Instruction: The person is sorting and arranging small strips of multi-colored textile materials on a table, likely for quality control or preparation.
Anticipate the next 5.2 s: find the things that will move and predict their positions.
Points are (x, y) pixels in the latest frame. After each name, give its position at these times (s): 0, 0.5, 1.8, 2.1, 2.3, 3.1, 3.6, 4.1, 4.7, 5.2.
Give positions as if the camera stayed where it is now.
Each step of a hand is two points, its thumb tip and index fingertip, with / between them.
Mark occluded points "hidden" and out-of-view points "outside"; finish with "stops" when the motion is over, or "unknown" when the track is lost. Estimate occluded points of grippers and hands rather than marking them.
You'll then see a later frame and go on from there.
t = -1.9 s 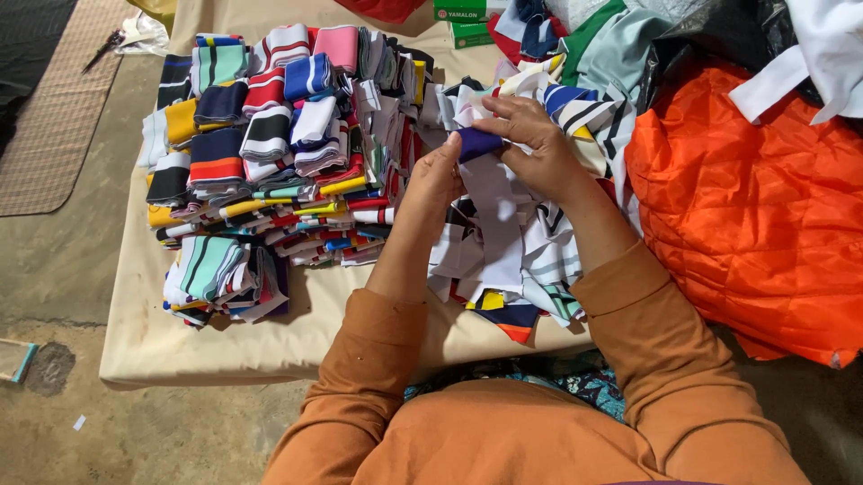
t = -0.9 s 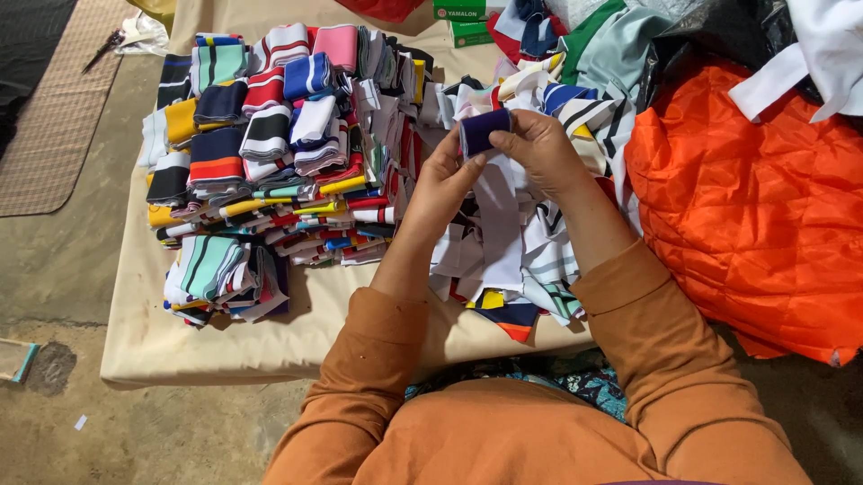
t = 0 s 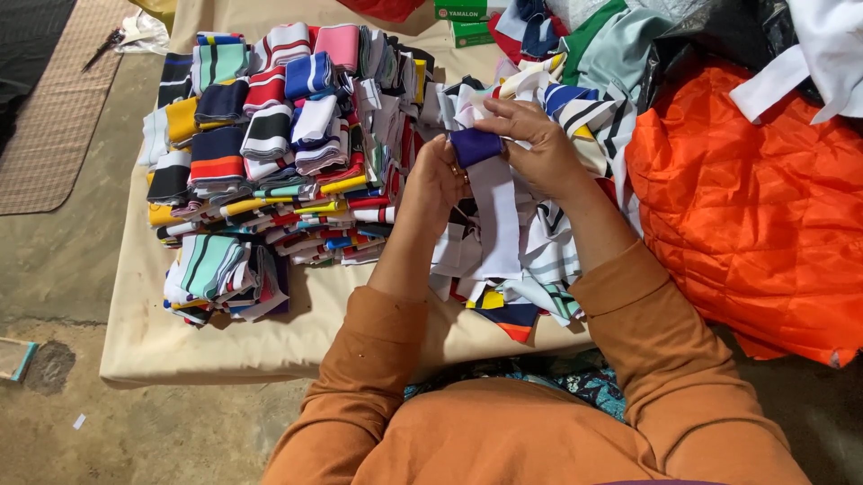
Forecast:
purple fabric strip with white backing: (476, 147) (483, 142) (479, 142) (480, 139) (479, 143) (494, 132) (491, 134) (484, 140) (487, 146) (487, 149)
left hand: (449, 136)/(473, 147) (473, 153)/(481, 132) (467, 154)/(476, 143) (468, 154)/(475, 133) (463, 154)/(473, 135) (489, 169)/(497, 158) (491, 174)/(501, 173) (464, 138)/(463, 166) (485, 162)/(496, 155) (479, 159)/(488, 153)
right hand: (488, 146)/(476, 122) (474, 153)/(473, 144) (510, 122)/(489, 112) (491, 137)/(470, 130) (491, 137)/(476, 134) (507, 115)/(486, 115) (499, 115)/(486, 118) (495, 150)/(479, 129) (492, 145)/(479, 127) (484, 162)/(483, 142)

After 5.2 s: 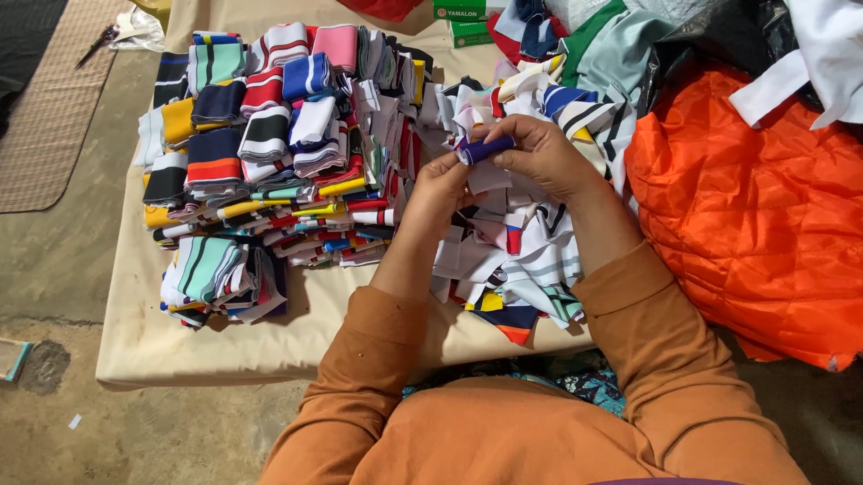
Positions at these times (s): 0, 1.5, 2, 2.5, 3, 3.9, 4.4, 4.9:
purple fabric strip with white backing: (487, 148) (470, 143) (474, 146) (476, 159) (448, 142) (205, 141) (219, 142) (216, 143)
left hand: (479, 159)/(488, 153) (465, 160)/(449, 117) (468, 164)/(453, 109) (477, 160)/(478, 143) (438, 141)/(443, 119) (188, 139)/(168, 97) (199, 146)/(197, 118) (176, 132)/(144, 91)
right hand: (484, 162)/(483, 142) (485, 147)/(496, 139) (474, 144)/(478, 149) (487, 163)/(479, 149) (493, 138)/(483, 125) (492, 141)/(482, 132) (503, 128)/(495, 121) (520, 120)/(517, 117)

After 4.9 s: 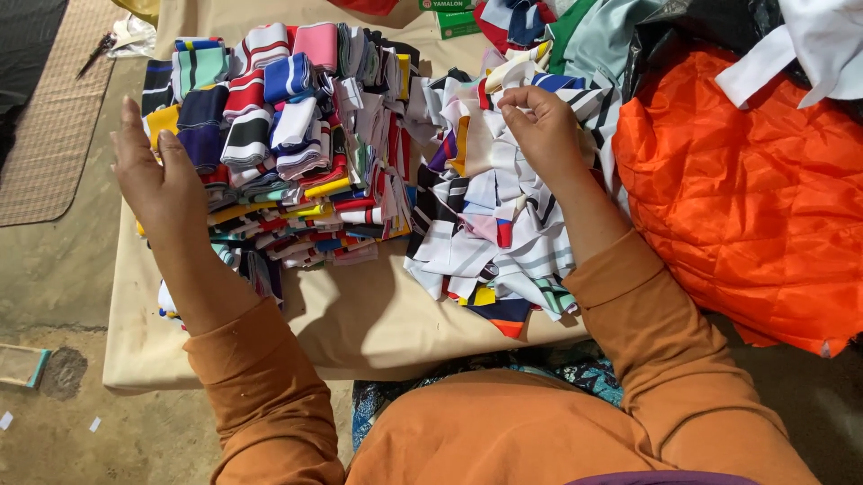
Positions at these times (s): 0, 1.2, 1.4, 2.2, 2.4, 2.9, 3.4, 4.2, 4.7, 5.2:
black fabric strip with white stripe: hidden (492, 136) (483, 146) (501, 119) (485, 142) (470, 123) (465, 133) (486, 141) (494, 145) (467, 136)
left hand: (161, 138)/(127, 99) (497, 171)/(497, 142) (482, 170)/(491, 157) (461, 152)/(439, 93) (495, 166)/(469, 97) (460, 137)/(473, 134) (447, 146)/(456, 135) (491, 157)/(484, 120) (492, 165)/(474, 190) (454, 136)/(453, 160)
right hand: (505, 108)/(503, 106) (510, 99)/(507, 107) (498, 107)/(499, 119) (517, 96)/(501, 79) (492, 125)/(474, 116) (525, 85)/(492, 95) (478, 144)/(466, 119) (488, 130)/(488, 132) (498, 107)/(493, 105) (470, 140)/(465, 132)

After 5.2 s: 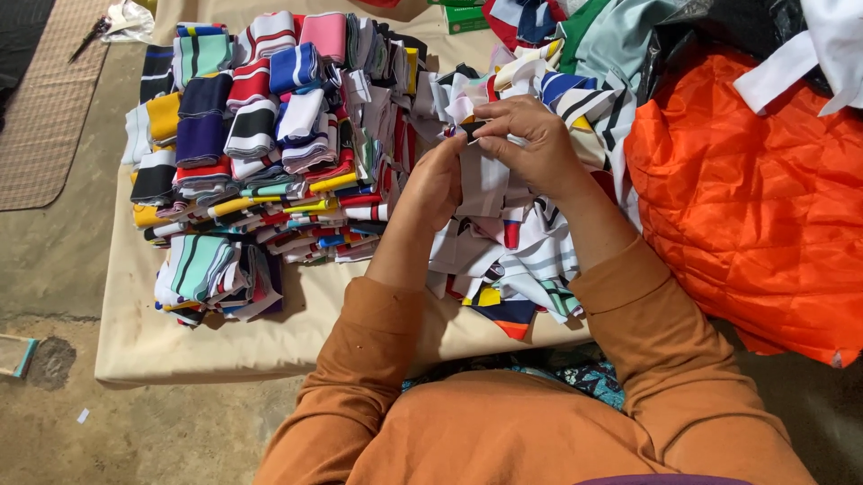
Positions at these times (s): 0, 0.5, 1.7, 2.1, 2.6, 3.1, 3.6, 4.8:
black fabric strip with white stripe: (475, 135) (472, 126) (490, 128) (464, 138) (464, 130) (487, 130) (530, 94) (476, 138)
left hand: (461, 134)/(460, 159) (473, 133)/(481, 139) (480, 153)/(486, 163) (457, 134)/(467, 137) (457, 134)/(452, 131) (476, 138)/(482, 104) (503, 236)/(536, 237) (455, 141)/(472, 148)
right hand: (479, 139)/(474, 131) (473, 138)/(464, 125) (497, 112)/(493, 105) (475, 154)/(468, 138) (479, 147)/(467, 134) (491, 134)/(480, 118) (537, 95)/(535, 80) (483, 144)/(470, 126)

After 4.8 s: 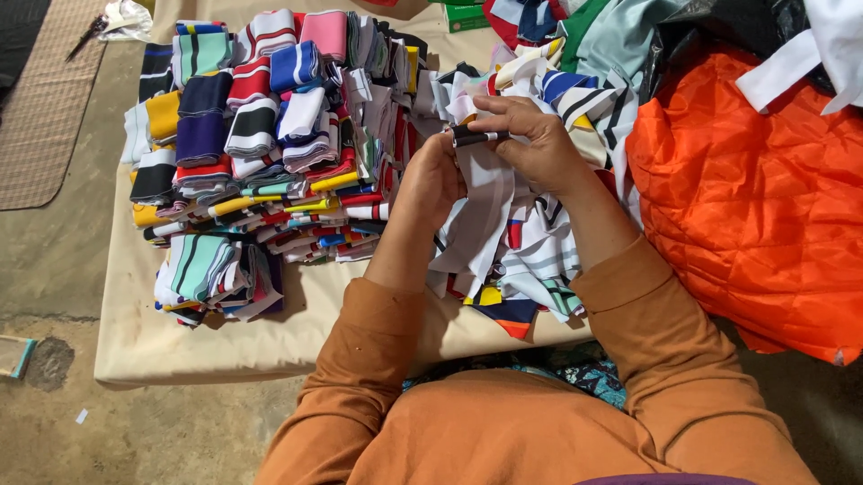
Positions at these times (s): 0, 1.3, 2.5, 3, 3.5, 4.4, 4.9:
black fabric strip with white stripe: (476, 136) (491, 116) (473, 131) (488, 120) (476, 130) (481, 126) (533, 104)
left hand: (454, 139)/(472, 146) (481, 150)/(491, 160) (475, 130)/(483, 115) (486, 145)/(491, 140) (469, 134)/(481, 145) (474, 139)/(486, 123) (512, 212)/(516, 216)
right hand: (482, 142)/(470, 124) (492, 109)/(489, 98) (481, 134)/(481, 134) (489, 122)/(488, 108) (480, 142)/(482, 124) (490, 135)/(476, 118) (540, 113)/(514, 89)

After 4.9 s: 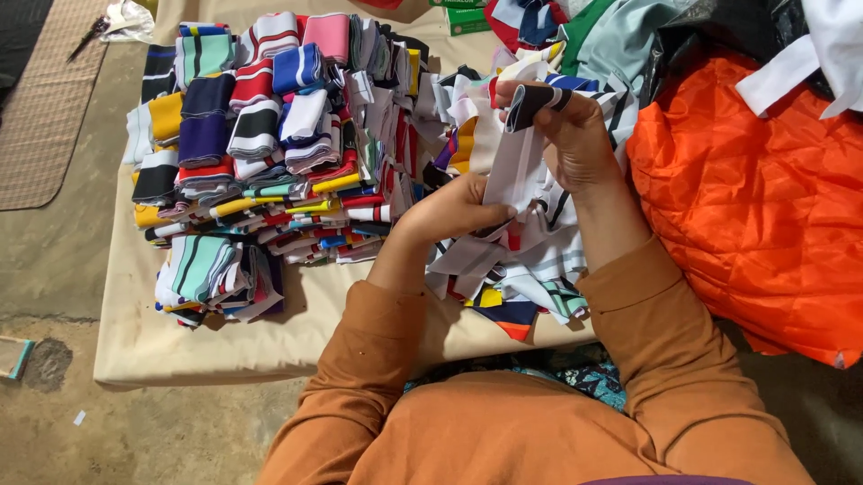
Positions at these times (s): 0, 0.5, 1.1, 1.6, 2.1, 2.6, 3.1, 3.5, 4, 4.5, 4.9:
black fabric strip with white stripe: (533, 106) (579, 62) (520, 95) (500, 112) (479, 132) (477, 123) (493, 121) (483, 126) (469, 133) (475, 135) (492, 129)
left hand: (511, 214)/(515, 218) (479, 241)/(494, 240) (474, 152)/(469, 103) (490, 143)/(490, 157) (462, 133)/(472, 141) (470, 138)/(479, 124) (481, 147)/(489, 134) (471, 149)/(481, 156) (447, 142)/(463, 144) (473, 142)/(483, 119) (489, 153)/(482, 115)
right hand: (539, 115)/(513, 91) (580, 75)/(562, 49) (521, 105)/(519, 84) (497, 117)/(492, 91) (502, 138)/(474, 118) (520, 101)/(494, 80) (495, 113)/(495, 105) (482, 126)/(482, 113) (493, 149)/(472, 125) (505, 112)/(493, 97) (495, 120)/(496, 113)

